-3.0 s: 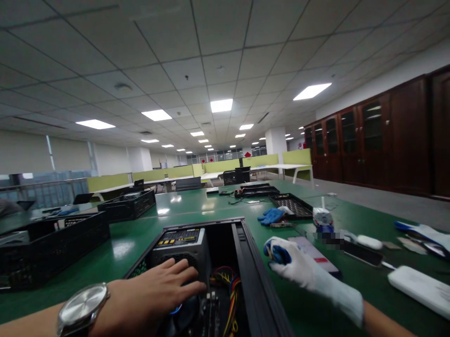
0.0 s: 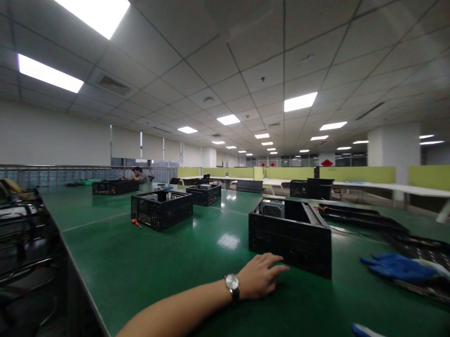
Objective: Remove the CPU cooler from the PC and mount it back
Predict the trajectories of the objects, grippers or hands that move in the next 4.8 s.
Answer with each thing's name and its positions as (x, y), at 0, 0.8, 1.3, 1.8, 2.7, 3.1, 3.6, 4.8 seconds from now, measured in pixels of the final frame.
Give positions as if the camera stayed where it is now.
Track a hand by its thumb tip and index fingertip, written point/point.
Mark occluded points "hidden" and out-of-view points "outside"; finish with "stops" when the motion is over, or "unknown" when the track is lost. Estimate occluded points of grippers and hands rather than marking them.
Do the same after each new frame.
left hand: (280, 286)/(290, 269) (272, 287)/(277, 279) (276, 313)/(295, 299) (278, 314)/(290, 295) (280, 321)/(294, 306) (275, 311)/(289, 288) (273, 316)/(289, 311) (270, 315)/(296, 303)

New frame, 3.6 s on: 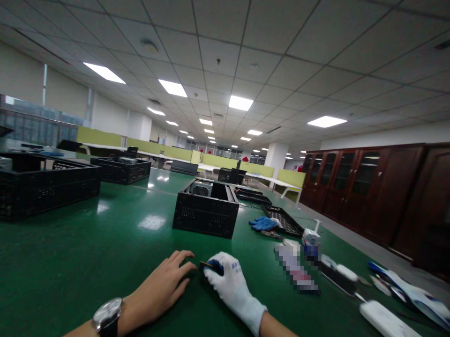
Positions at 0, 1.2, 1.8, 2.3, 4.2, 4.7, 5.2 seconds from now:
open black PC case: (206, 209) (206, 209) (206, 209) (206, 209) (211, 219) (206, 265) (199, 270)
small square CPU chip: (205, 265) (206, 268) (205, 266) (207, 267) hidden hidden (269, 266)
left hand: (185, 279)/(199, 271) (182, 280)/(206, 263) (183, 280)/(202, 265) (182, 282)/(205, 263) (213, 211)/(202, 211) (206, 299)/(184, 313) (185, 283)/(204, 255)

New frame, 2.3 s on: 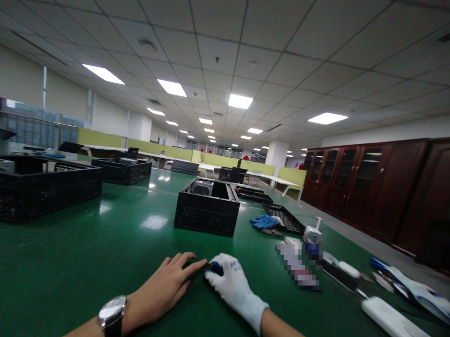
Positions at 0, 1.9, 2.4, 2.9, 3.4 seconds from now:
open black PC case: (207, 208) (213, 218) (208, 263) (201, 268) (201, 268)
round black CPU cooler: hidden hidden (182, 254) (178, 253) (187, 239)
small square CPU chip: (209, 266) hidden hidden (271, 264) (275, 217)
left hand: (185, 280)/(206, 262) (214, 210)/(203, 210) (208, 297)/(186, 311) (187, 282)/(206, 254) (174, 256)/(209, 240)

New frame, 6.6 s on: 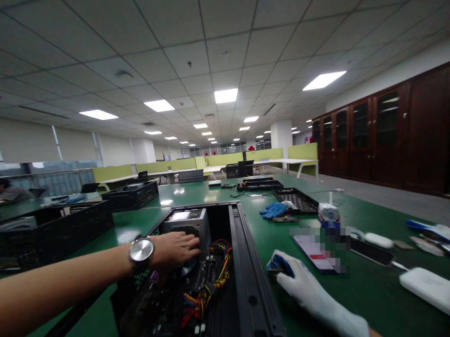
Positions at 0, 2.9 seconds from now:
round black CPU cooler: (180, 263) (187, 250)
left hand: (170, 270)/(198, 254) (189, 282)/(223, 281)
right hand: (277, 274)/(273, 252) (272, 275)/(265, 260)

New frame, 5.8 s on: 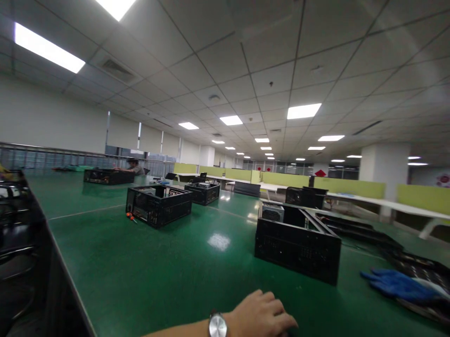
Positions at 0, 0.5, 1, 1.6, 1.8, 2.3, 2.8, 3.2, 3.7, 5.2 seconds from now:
small square CPU chip: hidden hidden hidden outside outside outside outside outside outside (320, 333)
left hand: outside/(292, 326) outside/(299, 319) outside (279, 335)/outside (276, 336)/outside outside outside/(317, 333) outside/(316, 330) outside (327, 332)/(320, 330)

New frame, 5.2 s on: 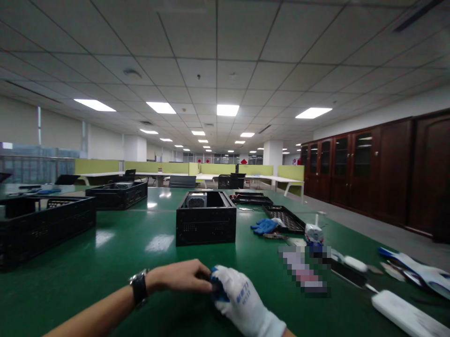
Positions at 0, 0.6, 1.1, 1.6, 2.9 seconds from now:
open black PC case: (206, 217) (205, 220) (187, 274) (187, 306) (187, 306)
round black CPU cooler: hidden hidden (186, 253) (171, 304) (115, 263)
left hand: (213, 281)/(211, 282) (206, 218)/(203, 212) (169, 302)/(173, 274) outside/(189, 314) (81, 292)/(152, 224)
right hand: (219, 298)/(212, 277) (242, 263)/(244, 258) (249, 253)/(250, 251) (247, 259)/(246, 254) (196, 277)/(191, 267)

